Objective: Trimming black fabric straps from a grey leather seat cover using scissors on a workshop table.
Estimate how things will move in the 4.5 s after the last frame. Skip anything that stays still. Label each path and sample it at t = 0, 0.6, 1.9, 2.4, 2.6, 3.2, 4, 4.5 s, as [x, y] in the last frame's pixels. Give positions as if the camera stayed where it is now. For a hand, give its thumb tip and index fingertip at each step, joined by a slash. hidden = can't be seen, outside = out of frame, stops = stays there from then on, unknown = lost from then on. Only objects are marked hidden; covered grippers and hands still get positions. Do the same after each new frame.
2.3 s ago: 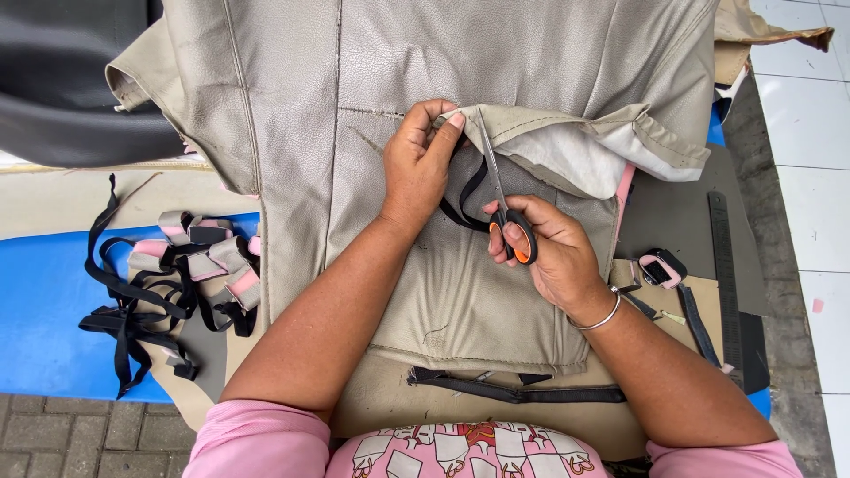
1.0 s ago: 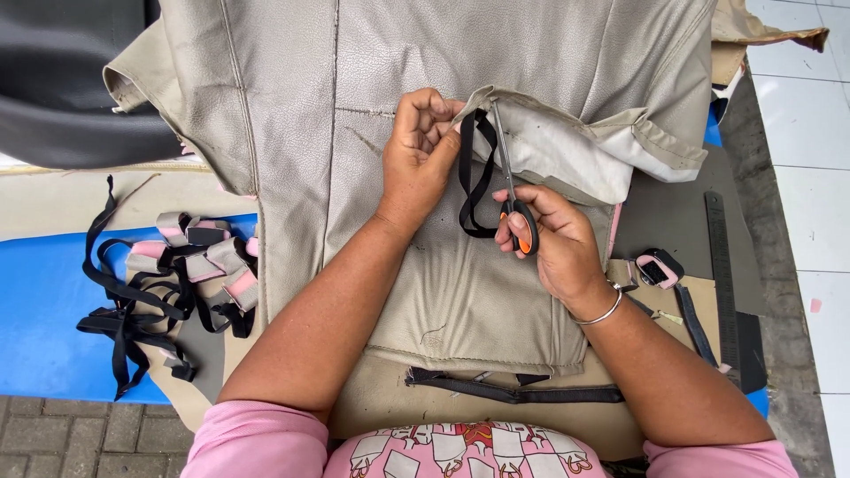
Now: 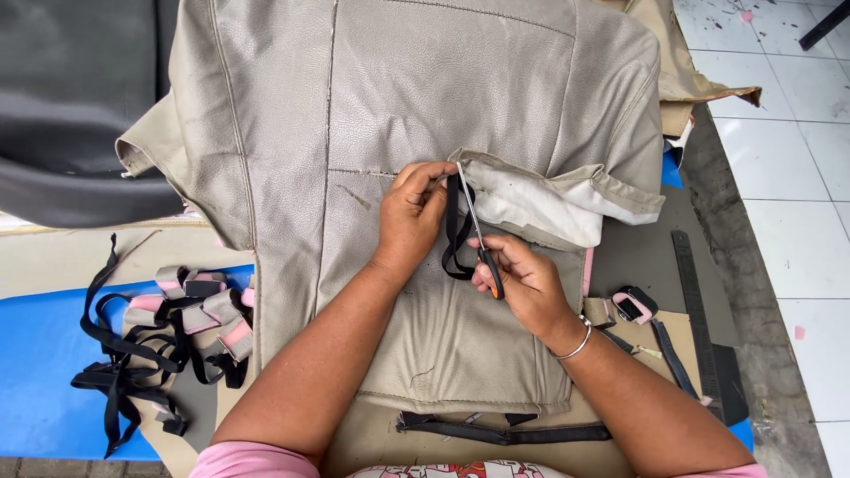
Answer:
orange and black scissors: [482, 248] [480, 248] [482, 252] [492, 240] [494, 241] [489, 246] [498, 242] [511, 242]
left hand: [443, 180]/[453, 168] [451, 180]/[450, 171] [435, 175]/[440, 173] [450, 176]/[455, 168] [457, 178]/[459, 169] [443, 174]/[445, 167] [445, 182]/[444, 167] [445, 179]/[426, 171]
right hand: [481, 268]/[472, 243] [477, 268]/[471, 244] [485, 265]/[471, 249] [496, 253]/[482, 239] [497, 253]/[483, 238] [491, 261]/[478, 244] [500, 254]/[487, 238] [516, 254]/[501, 239]

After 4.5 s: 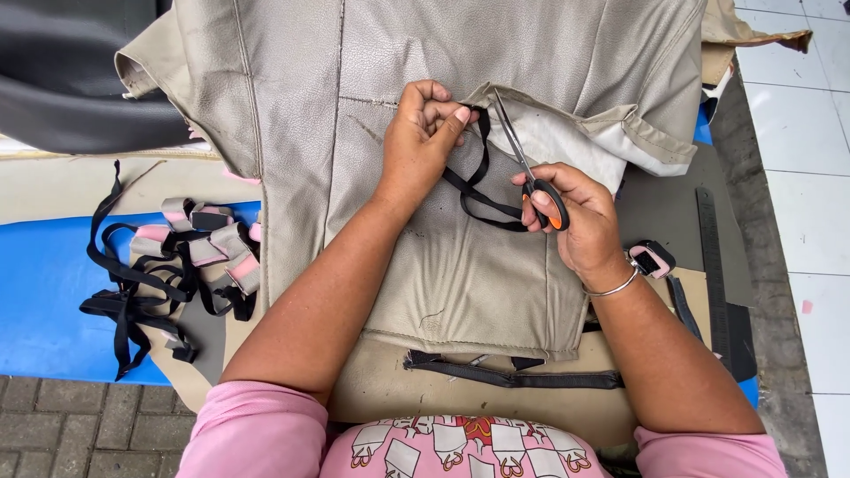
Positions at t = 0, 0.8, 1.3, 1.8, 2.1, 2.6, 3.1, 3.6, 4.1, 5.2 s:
orange and black scissors: [533, 181] [546, 179] [546, 182] [544, 184] [549, 180] [558, 175] [544, 185] [526, 189] [510, 200] [530, 181]
black fabric strap: [474, 183] [468, 184] [468, 186] [468, 188] [469, 187] [470, 189] [472, 189] [487, 175] [481, 167] [488, 174]
left hand: [466, 111]/[446, 101] [463, 109]/[464, 102] [467, 117]/[475, 83] [474, 121]/[481, 84] [482, 126]/[472, 69] [482, 128]/[479, 103] [487, 134]/[476, 108] [477, 137]/[481, 101] [467, 118]/[457, 94] [470, 121]/[469, 113]
right hand: [537, 193]/[521, 179] [553, 191]/[534, 180] [557, 192]/[540, 178] [552, 198]/[537, 182] [560, 188]/[544, 176] [573, 180]/[550, 176] [555, 193]/[539, 183] [532, 194]/[508, 194] [516, 208]/[494, 206] [532, 188]/[516, 182]

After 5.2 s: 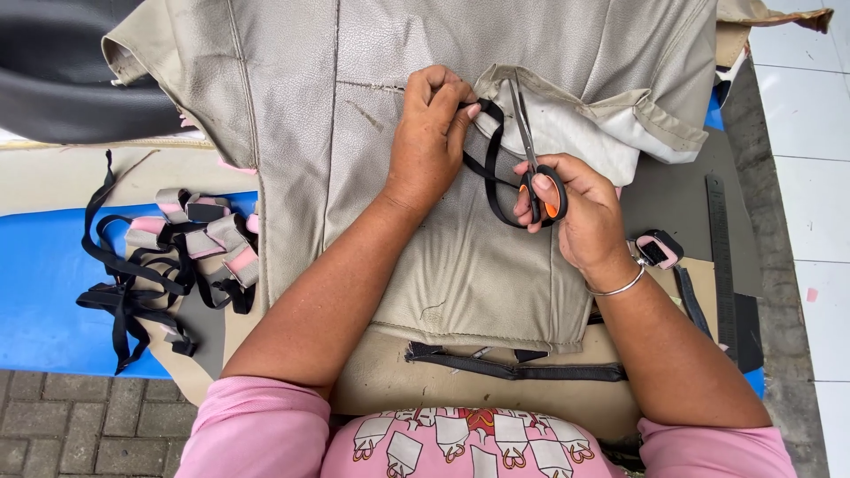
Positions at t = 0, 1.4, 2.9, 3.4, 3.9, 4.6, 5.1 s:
orange and black scissors: [534, 169] [526, 168] [513, 181] [507, 180] [509, 181] [521, 174] [525, 172]
black fabric strap: [490, 162] [489, 165] [463, 156] [459, 159] [465, 179] [476, 191] [471, 182]
left hand: [471, 105]/[471, 97] [471, 112]/[464, 104] [457, 95]/[454, 103] [458, 106]/[457, 110] [468, 116]/[472, 110] [473, 120]/[478, 114] [465, 96]/[458, 93]
right hand: [536, 177]/[519, 170] [521, 173]/[513, 171] [522, 187]/[497, 188] [511, 186]/[491, 184] [510, 188]/[494, 185] [518, 185]/[509, 175] [537, 178]/[517, 169]

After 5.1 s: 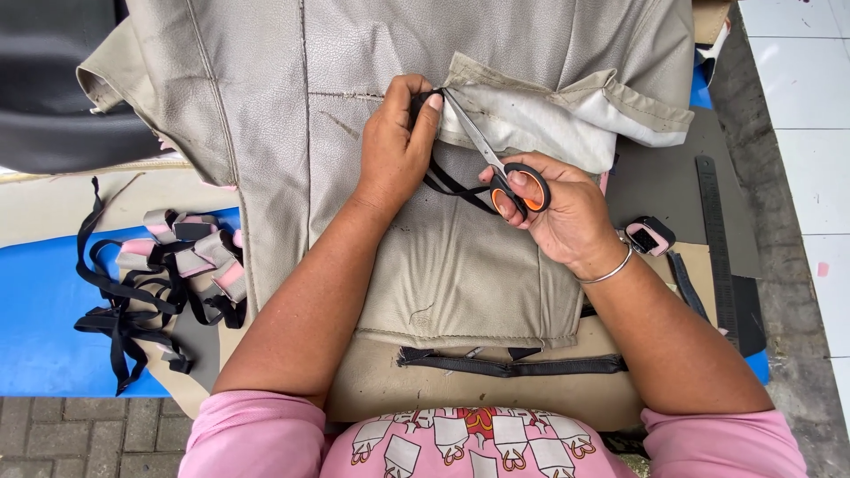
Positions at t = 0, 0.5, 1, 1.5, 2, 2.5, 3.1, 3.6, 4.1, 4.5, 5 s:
orange and black scissors: [502, 170] [496, 173] [511, 168] [501, 173] [514, 162] [517, 169] [501, 170] [496, 180] [488, 180] [486, 179] [496, 169]
black fabric strap: [449, 183] [450, 189] [440, 182] [441, 187] [440, 184] [442, 186] [434, 185] [436, 190] [433, 189] [429, 188] [434, 171]
left hand: [435, 98]/[428, 95] [437, 107]/[438, 97] [432, 98]/[436, 107] [437, 107]/[438, 111] [435, 100]/[434, 97] [430, 100]/[434, 101] [421, 94]/[426, 92] [416, 88]/[417, 102] [413, 86]/[412, 94] [421, 89]/[421, 102] [440, 100]/[423, 107]
right hand: [513, 175]/[494, 167] [498, 182]/[482, 176] [523, 173]/[506, 160] [496, 191]/[489, 172] [534, 156]/[492, 170] [520, 183]/[509, 167] [498, 181]/[491, 175] [494, 194]/[488, 180] [491, 188]/[473, 187] [491, 188]/[471, 184] [506, 177]/[485, 173]

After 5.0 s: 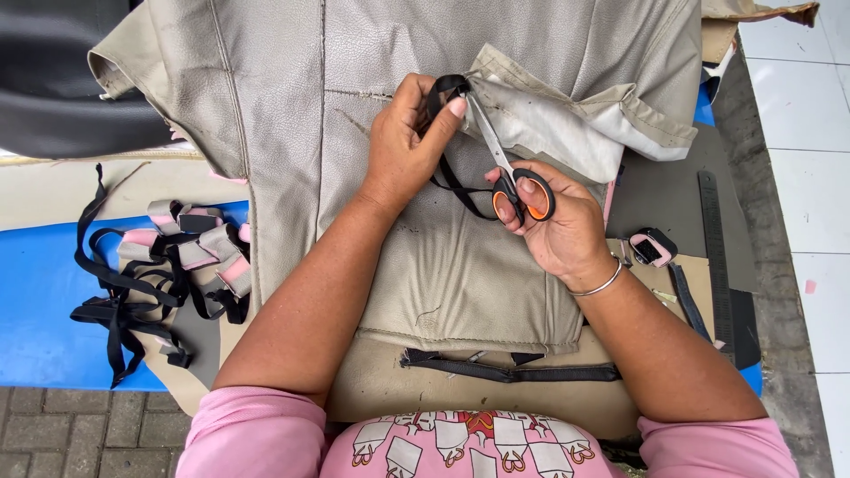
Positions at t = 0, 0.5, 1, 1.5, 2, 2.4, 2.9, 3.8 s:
orange and black scissors: [509, 174] [506, 192] [487, 226] stops
black fabric strap: [449, 173] [440, 171] [451, 140] [465, 148] [486, 176] [452, 192] [473, 193] [493, 204]
grey leather seat cover: [437, 133] [434, 131] [439, 135] [440, 140] [455, 150] [444, 144] stops
left hand: [459, 103]/[441, 109] [434, 95]/[430, 87] [467, 123]/[468, 104] [461, 145]/[469, 120] [476, 143]/[481, 138] [446, 105]/[444, 118] [456, 107]/[446, 126] [440, 99]/[441, 115]
right hand: [521, 182]/[499, 177] [505, 221]/[508, 187] [489, 160]/[494, 168] [487, 133]/[481, 150] [519, 153]/[512, 176] [463, 180]/[478, 184] [480, 152]/[480, 142] [509, 166]/[484, 154]

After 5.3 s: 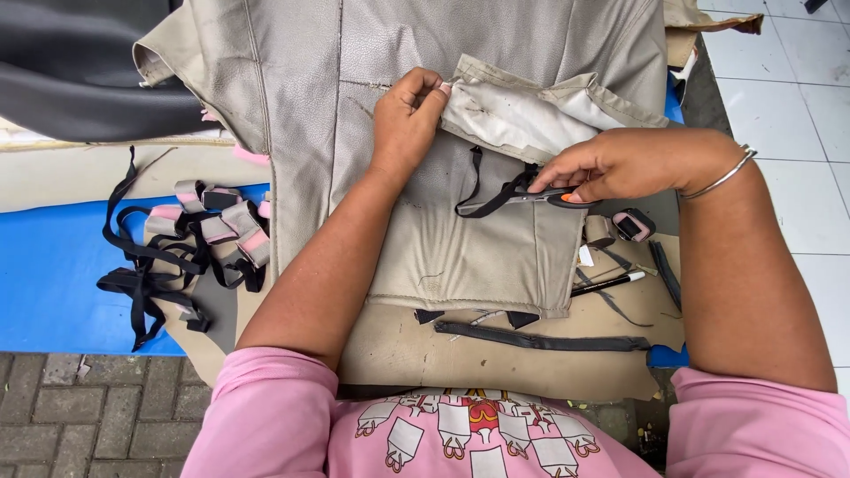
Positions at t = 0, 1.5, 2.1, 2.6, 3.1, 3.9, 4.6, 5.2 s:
orange and black scissors: [547, 197] [471, 168] [455, 159] [456, 168] [456, 166] [452, 170] stops
right hand: [572, 199]/[532, 195] [481, 186]/[460, 174] [457, 172]/[447, 161] [457, 180]/[448, 170] [460, 183]/[446, 168] [454, 189]/[447, 174] stops

